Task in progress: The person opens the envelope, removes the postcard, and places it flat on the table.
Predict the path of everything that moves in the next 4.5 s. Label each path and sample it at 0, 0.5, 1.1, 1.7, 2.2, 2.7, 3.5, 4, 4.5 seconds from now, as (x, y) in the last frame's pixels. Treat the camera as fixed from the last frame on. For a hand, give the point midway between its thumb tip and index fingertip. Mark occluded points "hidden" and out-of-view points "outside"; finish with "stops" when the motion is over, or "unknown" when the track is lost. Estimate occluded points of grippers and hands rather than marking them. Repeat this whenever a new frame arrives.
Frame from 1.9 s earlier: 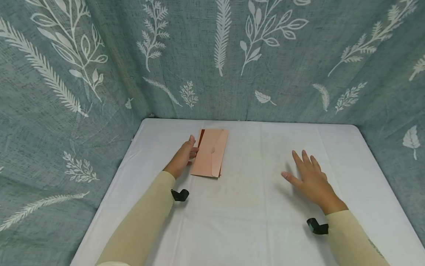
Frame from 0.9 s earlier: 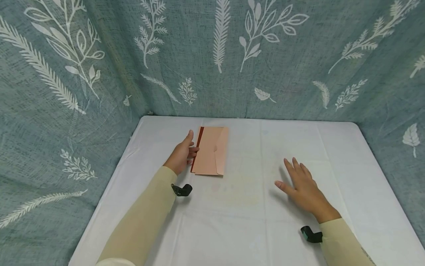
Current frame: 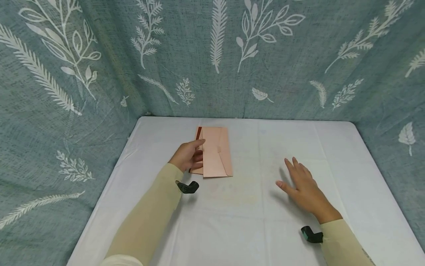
pink envelope: (216, 152) (216, 152) (226, 159) (241, 177) (249, 193) stops
left hand: (196, 142) (197, 148) (207, 156) (219, 172) (228, 188) (224, 187) (234, 196) (234, 196) unknown
right hand: (271, 169) (272, 170) (268, 173) (256, 182) (254, 185) (252, 186) (246, 188) (241, 191) (242, 193)

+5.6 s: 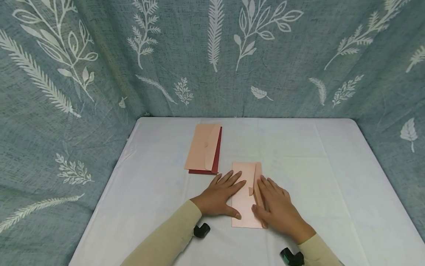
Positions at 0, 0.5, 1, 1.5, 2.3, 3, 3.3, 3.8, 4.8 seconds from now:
right hand: (246, 189) (249, 188) (254, 186) (260, 186) (261, 189) stops

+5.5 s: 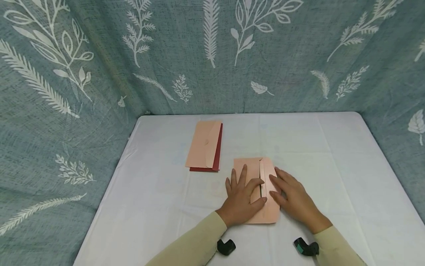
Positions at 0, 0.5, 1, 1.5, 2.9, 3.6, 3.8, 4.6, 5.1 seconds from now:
right hand: (261, 182) (256, 178) (251, 180) (249, 183) (251, 182) (254, 184) (255, 184) (260, 185) (264, 184)

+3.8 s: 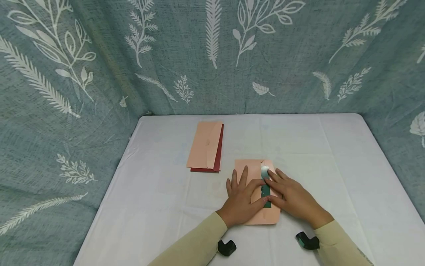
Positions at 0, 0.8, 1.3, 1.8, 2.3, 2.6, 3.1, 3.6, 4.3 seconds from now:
green postcard with white text: (265, 187) (267, 186) (269, 185) (271, 184) (273, 183) (274, 182) stops
right hand: (256, 185) (261, 186) (265, 185) (268, 184) unknown

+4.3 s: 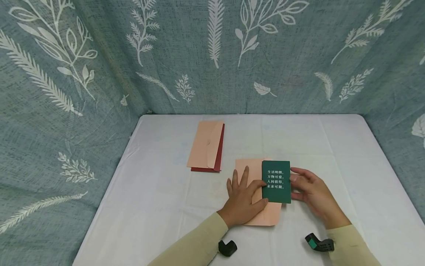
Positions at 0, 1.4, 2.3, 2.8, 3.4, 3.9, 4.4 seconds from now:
green postcard with white text: (276, 182) (285, 179) (300, 174) (308, 173) (319, 173) (323, 173) (324, 172)
right hand: (280, 171) (287, 173) (301, 168) (309, 166) (319, 166) (322, 165) (328, 165)

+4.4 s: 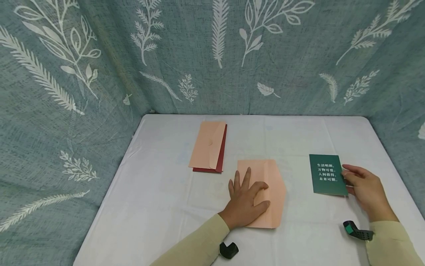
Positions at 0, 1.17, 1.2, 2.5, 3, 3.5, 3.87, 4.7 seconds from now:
right hand: (332, 167) (314, 165) (311, 165) (265, 184) (264, 187) stops

